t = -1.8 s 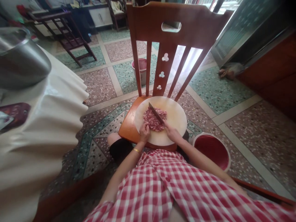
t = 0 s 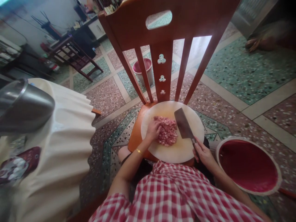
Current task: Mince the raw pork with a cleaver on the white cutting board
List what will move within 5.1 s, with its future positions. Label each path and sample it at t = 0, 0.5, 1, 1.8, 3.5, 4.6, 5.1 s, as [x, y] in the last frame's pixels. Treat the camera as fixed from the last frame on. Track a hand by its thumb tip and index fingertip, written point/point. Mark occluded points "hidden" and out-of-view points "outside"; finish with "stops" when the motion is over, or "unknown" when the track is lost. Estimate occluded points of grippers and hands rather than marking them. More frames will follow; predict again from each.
steel cleaver: [184, 125] [184, 125] [179, 120] [157, 110] [167, 111] [174, 124] [172, 116]
left hand: [160, 127]/[162, 123] [150, 108]/[152, 108] [150, 123]/[154, 121] [152, 139]/[154, 137] [155, 140]/[157, 138] stops
right hand: [194, 144]/[193, 137] [194, 143]/[193, 136] [190, 135]/[189, 129] [180, 147]/[176, 132] [184, 141]/[182, 127] [187, 141]/[183, 131] [188, 141]/[185, 129]

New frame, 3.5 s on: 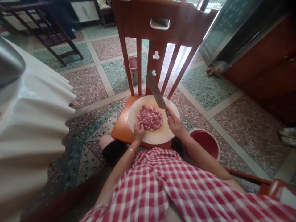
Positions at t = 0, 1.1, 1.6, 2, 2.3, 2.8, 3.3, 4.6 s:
steel cleaver: [158, 94] [161, 108] [161, 100] [162, 98] [160, 113] [156, 105] [153, 101] [158, 108]
right hand: [169, 119]/[167, 109] [170, 121]/[167, 115] [171, 120]/[169, 111] [173, 120]/[171, 112] [170, 125]/[167, 118] [168, 126]/[166, 116] [165, 126]/[163, 116] [167, 126]/[165, 118]

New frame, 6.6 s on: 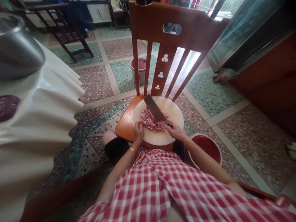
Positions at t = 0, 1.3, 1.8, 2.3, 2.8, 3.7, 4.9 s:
steel cleaver: [155, 110] [150, 110] [161, 116] [157, 114] [156, 107] [155, 102] [151, 108]
right hand: [167, 124]/[166, 119] [164, 108]/[159, 106] [179, 128]/[174, 122] [166, 127]/[163, 118] [166, 125]/[164, 115] [165, 127]/[163, 116] [164, 127]/[161, 117]

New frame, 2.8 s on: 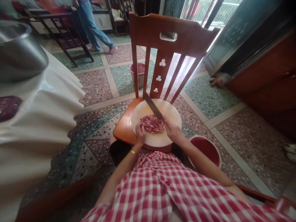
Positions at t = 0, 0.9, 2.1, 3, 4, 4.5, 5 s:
steel cleaver: [154, 109] [153, 104] [149, 110] [156, 101] [161, 119] [159, 122] [157, 124]
right hand: [164, 126]/[162, 116] [163, 128]/[162, 117] [162, 128]/[159, 119] [166, 126]/[164, 116] [169, 131]/[166, 123] unknown

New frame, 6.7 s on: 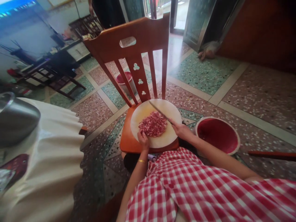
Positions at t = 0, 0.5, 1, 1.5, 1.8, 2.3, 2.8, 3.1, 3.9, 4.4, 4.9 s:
steel cleaver: [160, 112] [161, 116] [160, 113] [161, 103] [163, 110] [169, 108] [164, 116] [151, 124] [142, 103] [141, 109] [149, 126]
right hand: [173, 126]/[169, 118] [173, 126]/[169, 120] [174, 126]/[170, 119] [176, 121]/[173, 112] [175, 122]/[171, 116] [182, 124]/[180, 117] [172, 129]/[172, 123] [167, 136]/[162, 130] [162, 127]/[159, 117] [160, 131]/[156, 122] [162, 134]/[157, 127]

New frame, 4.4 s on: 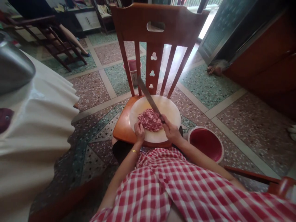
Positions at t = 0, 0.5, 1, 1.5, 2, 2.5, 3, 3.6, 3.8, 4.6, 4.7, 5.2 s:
steel cleaver: [150, 99] [152, 118] [145, 130] [148, 123] [156, 114] [151, 113] [149, 107] [147, 94] [151, 115] [148, 118] [146, 112] [144, 100]
left hand: [141, 125]/[141, 122] [140, 125]/[141, 122] [129, 125]/[130, 122] [139, 110]/[138, 107] [140, 105]/[140, 103] [138, 122]/[140, 121] stops
right hand: [163, 126]/[161, 116] [162, 130]/[159, 121] [164, 145]/[159, 137] [156, 137]/[155, 127] [166, 128]/[164, 119] [161, 126]/[159, 118] [162, 124]/[159, 115] [162, 123]/[160, 113] [161, 128]/[158, 120] [159, 129]/[155, 122] [159, 127]/[156, 119] [160, 122]/[157, 113]

